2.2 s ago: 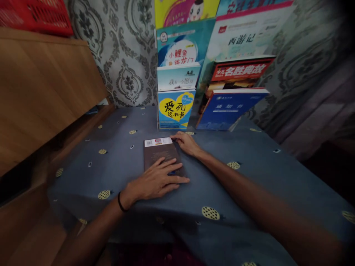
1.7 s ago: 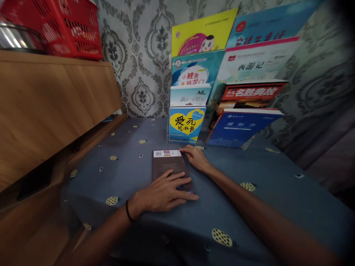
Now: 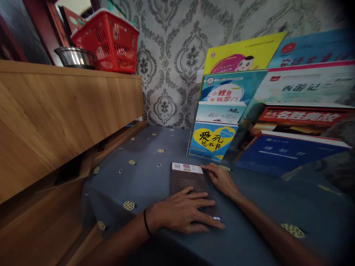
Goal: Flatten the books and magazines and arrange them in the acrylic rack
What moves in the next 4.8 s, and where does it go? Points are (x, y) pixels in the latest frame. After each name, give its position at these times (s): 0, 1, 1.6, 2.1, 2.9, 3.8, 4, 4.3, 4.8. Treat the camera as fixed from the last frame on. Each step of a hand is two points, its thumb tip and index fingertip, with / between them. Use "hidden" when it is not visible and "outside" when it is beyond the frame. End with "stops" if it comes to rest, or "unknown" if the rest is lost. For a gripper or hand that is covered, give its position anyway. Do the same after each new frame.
left hand: (209, 233)/(221, 226) (208, 233)/(221, 227) (208, 234)/(221, 228) (208, 234)/(222, 230) (204, 229)/(225, 231) (206, 230)/(224, 230) (207, 234)/(222, 226) (205, 233)/(218, 225) (187, 231)/(202, 224)

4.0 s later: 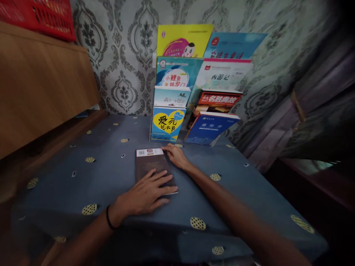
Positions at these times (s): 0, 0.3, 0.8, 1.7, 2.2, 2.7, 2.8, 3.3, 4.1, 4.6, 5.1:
left hand: (168, 201)/(178, 191) (166, 201)/(175, 191) (153, 207)/(164, 195) (134, 195)/(143, 187) (143, 155)/(148, 152) (142, 156)/(148, 153) (142, 156)/(148, 153) (142, 157)/(147, 153) (140, 159)/(146, 155) (142, 173)/(154, 173) (139, 167)/(153, 163)
right hand: (168, 151)/(158, 149) (168, 151)/(159, 148) (168, 152)/(159, 148) (169, 151)/(159, 148) (170, 152)/(160, 149) (154, 160)/(149, 151) (154, 161)/(149, 152) (151, 181)/(141, 173) (159, 171)/(153, 164) (161, 170)/(155, 162) (162, 170)/(156, 161)

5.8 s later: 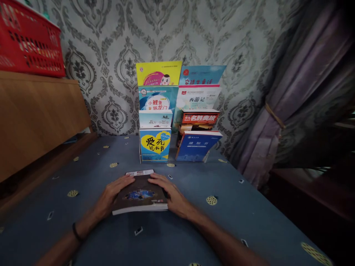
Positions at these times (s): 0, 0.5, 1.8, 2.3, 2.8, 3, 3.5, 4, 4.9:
dark paperback with blue and gold front cover: (140, 191) (151, 181) (177, 170) (187, 159) (206, 135) (205, 136) (201, 138) (198, 141) (194, 145)
left hand: (128, 194)/(134, 179) (139, 181)/(145, 173) (164, 173)/(161, 176) (174, 163)/(172, 162) (186, 139)/(188, 134) (185, 140)/(187, 136) (186, 144)/(187, 139) (184, 147)/(183, 140) (183, 145)/(178, 134)
right hand: (155, 195)/(147, 181) (166, 186)/(157, 174) (188, 175)/(187, 176) (196, 168)/(195, 165) (210, 142)/(209, 137) (209, 142)/(208, 139) (206, 144)/(207, 140) (205, 146)/(207, 145) (205, 153)/(203, 152)

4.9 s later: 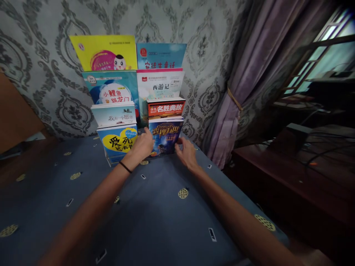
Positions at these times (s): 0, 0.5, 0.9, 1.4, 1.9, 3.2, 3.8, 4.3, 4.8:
left hand: (153, 140)/(147, 128) (153, 143)/(147, 133) (154, 143)/(150, 134) (151, 145)/(149, 135) (151, 147)/(150, 134) (149, 143)/(149, 133) (149, 142)/(148, 130) (139, 134)/(145, 130) (142, 130)/(148, 126)
right hand: (176, 144)/(174, 143) (179, 139)/(178, 131) (179, 140)/(177, 134) (179, 142)/(177, 135) stops

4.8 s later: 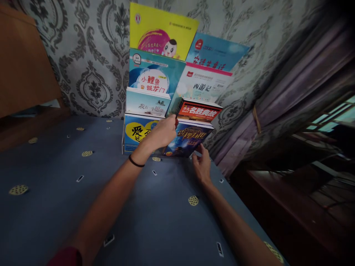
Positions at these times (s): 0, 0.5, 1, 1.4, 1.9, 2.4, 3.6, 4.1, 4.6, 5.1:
left hand: (171, 126)/(177, 124) (171, 136)/(175, 136) (172, 137)/(175, 134) (170, 141)/(173, 134) (172, 141)/(174, 132) (172, 143)/(172, 136) (171, 142)/(173, 137) (172, 118)/(179, 116) (179, 129)/(183, 130) (168, 207)/(165, 204)
right hand: (194, 154)/(198, 142) (193, 154)/(197, 142) (194, 153)/(198, 141) (194, 152)/(197, 142) (195, 152)/(196, 143) (196, 151)/(197, 141) (197, 152)/(196, 142) (197, 153)/(197, 143) (198, 154)/(198, 146) (191, 159)/(188, 158)

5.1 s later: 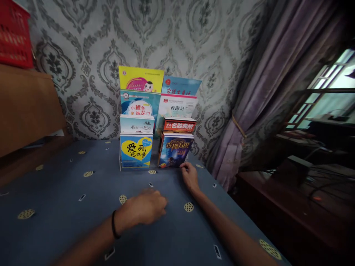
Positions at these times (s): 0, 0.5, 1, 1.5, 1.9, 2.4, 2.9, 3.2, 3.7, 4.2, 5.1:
left hand: (163, 213)/(161, 212) (136, 243)/(152, 224) outside/(114, 264) outside outside/(108, 250) (118, 167)/(118, 155) (120, 165)/(123, 152) (121, 161)/(124, 148) (121, 156)/(123, 141) (122, 155)/(124, 140) (126, 143)/(124, 129)
right hand: (183, 168)/(180, 168) (179, 182)/(174, 182) (175, 216)/(169, 218) (166, 230)/(158, 229) (162, 228)/(153, 225) (147, 173)/(150, 160) (149, 168)/(155, 157) (147, 161)/(152, 151) (144, 156)/(150, 146) (144, 157)/(150, 147) (146, 139)/(154, 131)

